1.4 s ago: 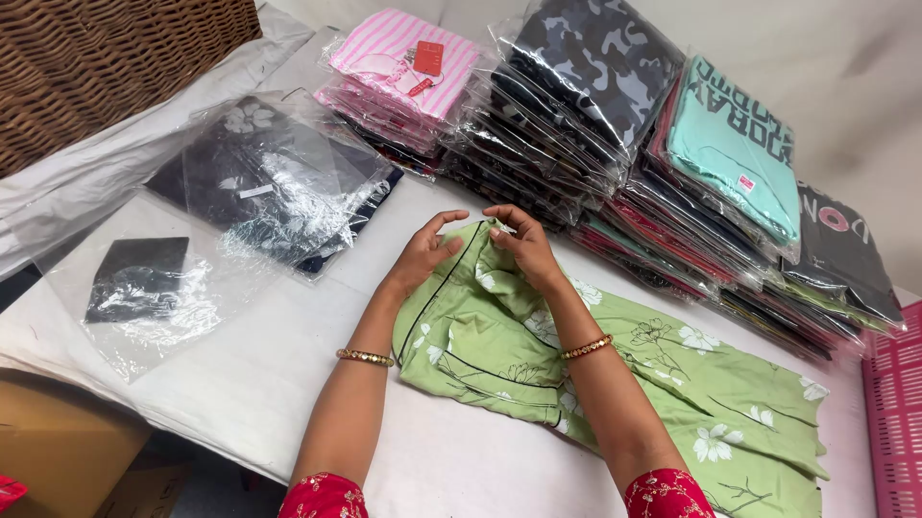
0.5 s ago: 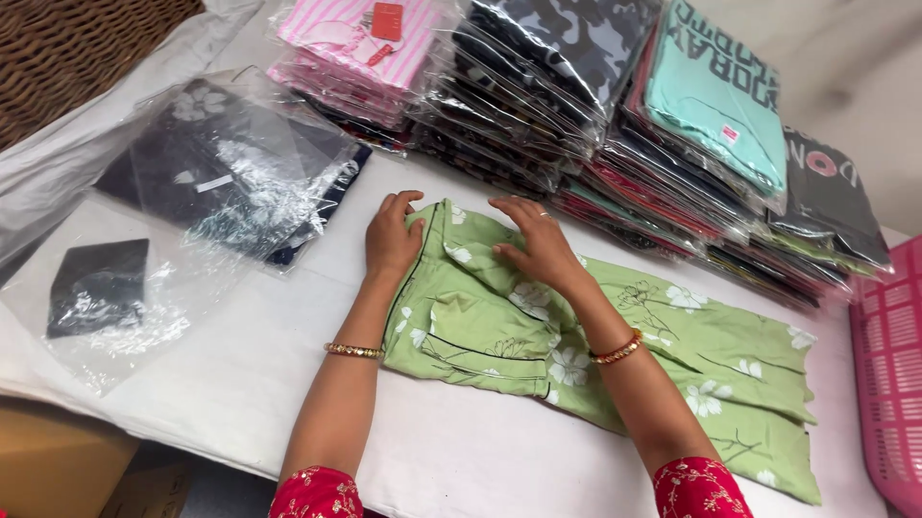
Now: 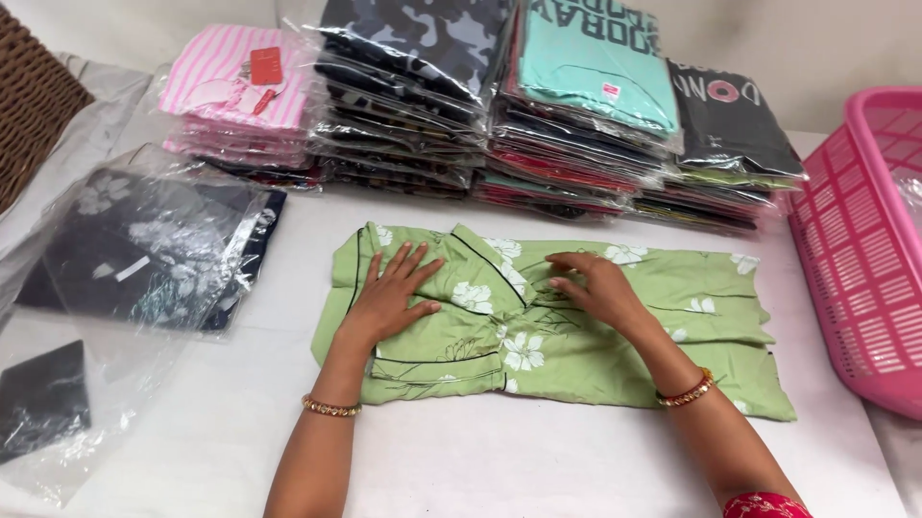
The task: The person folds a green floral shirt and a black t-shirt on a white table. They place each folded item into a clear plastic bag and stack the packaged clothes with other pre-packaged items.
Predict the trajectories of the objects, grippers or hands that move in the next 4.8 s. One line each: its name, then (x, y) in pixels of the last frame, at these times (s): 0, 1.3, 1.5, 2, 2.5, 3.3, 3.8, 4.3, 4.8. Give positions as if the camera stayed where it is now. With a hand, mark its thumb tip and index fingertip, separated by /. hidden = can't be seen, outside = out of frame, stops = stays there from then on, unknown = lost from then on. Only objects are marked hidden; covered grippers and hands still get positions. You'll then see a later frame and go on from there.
green floral shirt: (555, 324) (568, 313) (556, 306) (578, 301) (595, 296) (572, 300) (587, 298) (571, 296) (550, 293)
left hand: (440, 309)/(440, 258) (451, 300)/(455, 260) (568, 314)/(594, 302) (732, 339)/(729, 317) (717, 307)/(725, 297) (712, 291)/(704, 287) (731, 297)/(746, 289) (720, 323)/(739, 306) (697, 315)/(738, 317)
right hand: (551, 282)/(548, 257) (776, 339)/(791, 323) (772, 343)/(782, 331) (776, 338)/(787, 324) (783, 340)/(789, 326) (749, 373)/(761, 324) (772, 370)/(784, 332) (766, 386)/(784, 350) (721, 392)/(750, 336)

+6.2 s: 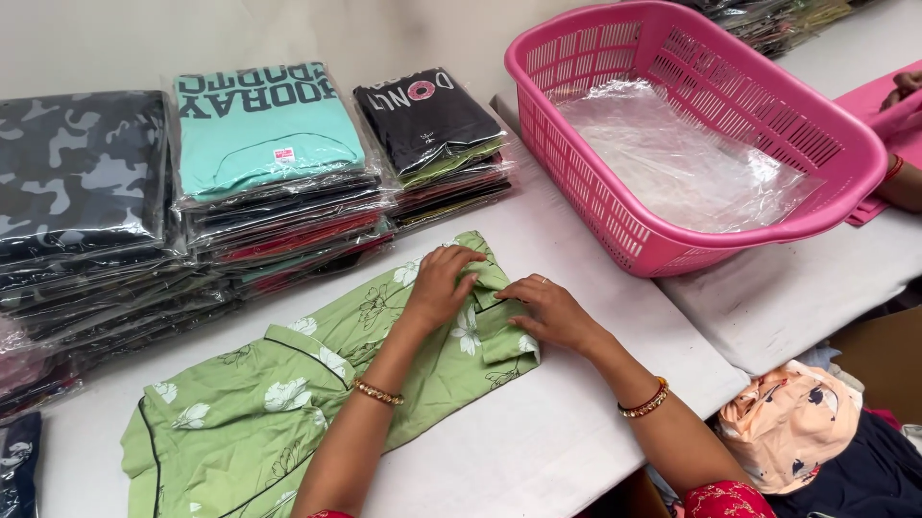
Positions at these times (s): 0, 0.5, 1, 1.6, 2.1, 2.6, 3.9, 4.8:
green floral shirt: (331, 381) (335, 375) (336, 374) (332, 375) (328, 374) (327, 373) (298, 395) (276, 409)
left hand: (472, 277)/(480, 263) (487, 302)/(480, 285) (484, 290)/(500, 255) (462, 297)/(495, 273) (463, 302)/(482, 308) (482, 318)/(500, 299) (346, 373)/(338, 334) (221, 463)/(165, 409)
right hand: (512, 323)/(500, 297) (512, 316)/(500, 279) (504, 318)/(500, 298) (506, 315)/(500, 289) (510, 301)/(513, 294) (512, 289)/(514, 275) (413, 326)/(398, 285) (223, 356)/(189, 360)

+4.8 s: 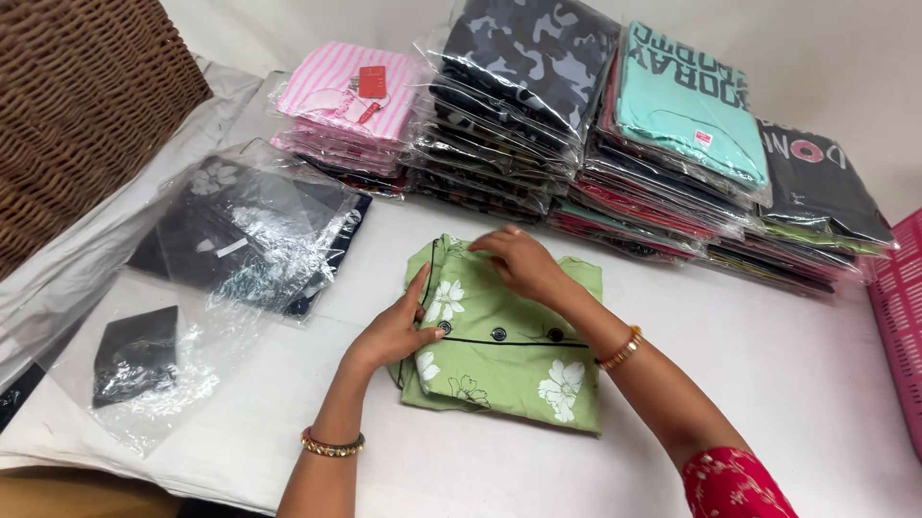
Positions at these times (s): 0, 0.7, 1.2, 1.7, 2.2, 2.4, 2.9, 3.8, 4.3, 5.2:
green floral shirt: (501, 331) (498, 329) (492, 333) (526, 317) (651, 259) (633, 290) (586, 353) (579, 356) (570, 348) (570, 350)
left hand: (440, 338)/(428, 267) (432, 369)/(442, 301) (419, 363)/(377, 303) (440, 343)/(438, 320) (572, 211)/(565, 199) (528, 320)/(544, 310) (538, 339)/(550, 325) (613, 333)/(620, 322) (498, 244)/(492, 230) (502, 255)/(503, 224)
right hand: (493, 262)/(472, 247) (451, 251)/(451, 244) (444, 260)/(422, 239) (630, 265)/(638, 241) (779, 251)/(797, 235) (749, 346)/(742, 343) (693, 340)/(689, 325) (630, 314)/(639, 297) (635, 289)/(657, 263) (628, 276)/(628, 269)

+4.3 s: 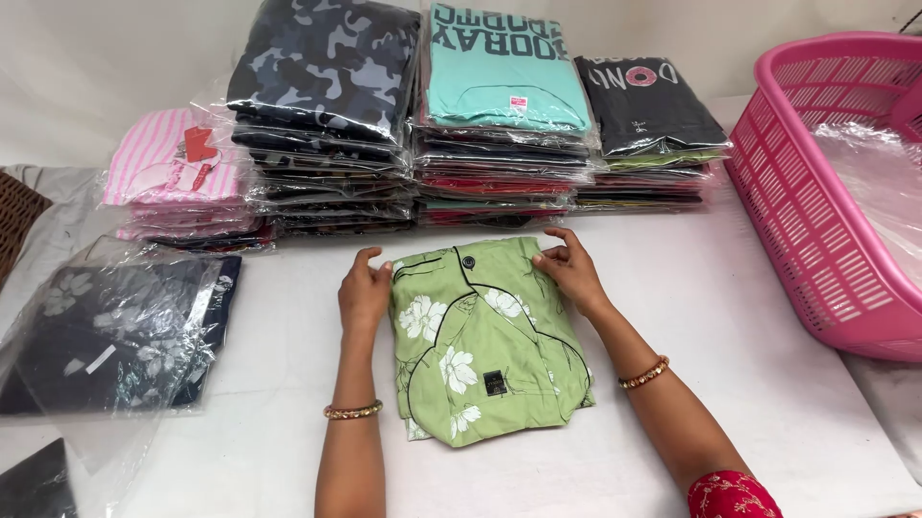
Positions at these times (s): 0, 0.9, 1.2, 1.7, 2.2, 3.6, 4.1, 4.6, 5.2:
left hand: (391, 261)/(383, 249) (402, 269)/(391, 239) (397, 268)/(390, 244) (464, 290)/(450, 249) (458, 366)/(444, 314) (544, 348)/(548, 294) (543, 342)/(544, 292) (485, 290)/(462, 246) (444, 330)/(422, 287)
right hand: (533, 260)/(547, 228) (529, 247)/(527, 241) (528, 239)/(529, 234) (470, 287)/(465, 244) (529, 320)/(523, 273) (544, 243)/(544, 233) (537, 244)/(540, 230) (490, 286)/(486, 242) (518, 293)/(516, 249)

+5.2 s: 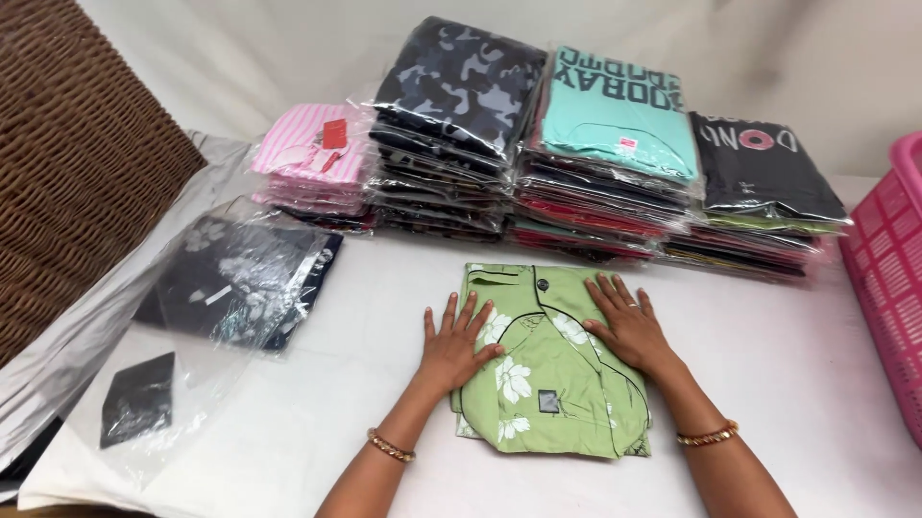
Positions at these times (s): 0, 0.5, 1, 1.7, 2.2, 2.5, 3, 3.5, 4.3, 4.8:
green floral shirt: (550, 360) (543, 361) (543, 361) (543, 361) (552, 360) (549, 361) (543, 371) (538, 363) (542, 355) (573, 358)
clear plastic bag: (187, 331) (176, 347) (200, 331) (364, 309) (392, 299) (349, 304) (297, 321) stops
left hand: (503, 344)/(489, 299) (306, 319)/(279, 300) (297, 314)/(272, 292) (360, 412)/(386, 388) (511, 371)/(510, 333) (434, 340)/(419, 306) (465, 355)/(453, 315) (477, 372)/(458, 337) (483, 355)/(483, 346) (590, 369)/(577, 317)
right hand: (582, 324)/(586, 281) (602, 344)/(605, 300) (600, 346)/(605, 305) (601, 348)/(606, 308) (614, 370)/(629, 326) (614, 367)/(637, 322) (604, 371)/(630, 322) (608, 359)/(615, 322) (610, 355)/(610, 313) (576, 347)/(573, 316)

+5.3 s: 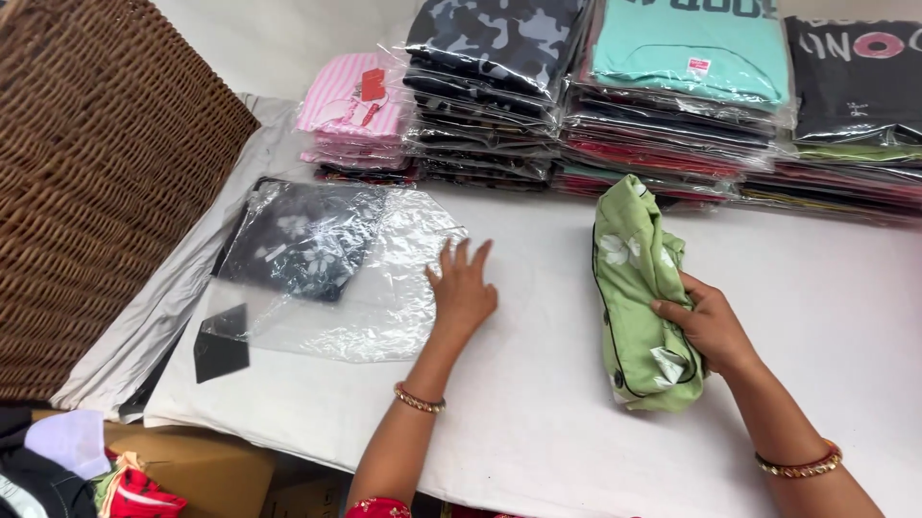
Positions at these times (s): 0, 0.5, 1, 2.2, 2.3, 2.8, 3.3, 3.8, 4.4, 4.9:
green floral shirt: (644, 298) (687, 320) (697, 313) (690, 322) (689, 321) (682, 314) (686, 314) (687, 315) (684, 320) (676, 323)
clear plastic bag: (343, 273) (339, 262) (451, 284) (449, 289) (451, 289) (446, 288) (447, 287) (441, 284) (415, 282) (414, 297)
left hand: (489, 290)/(488, 243) (417, 293)/(432, 237) (528, 323)/(535, 282) (508, 269)/(524, 210) (508, 268)/(524, 216) (543, 316)/(535, 269) (537, 310)/(568, 271) (550, 318)/(559, 285) (534, 292)/(535, 292) (508, 305)/(531, 257)
right hand: (655, 304)/(649, 278) (696, 324)/(690, 294) (709, 320)/(702, 293) (701, 323)/(699, 290) (701, 325)/(697, 291) (694, 320)/(688, 286) (695, 318)/(691, 288) (696, 322)/(694, 288) (698, 328)/(697, 287) (693, 330)/(692, 287)

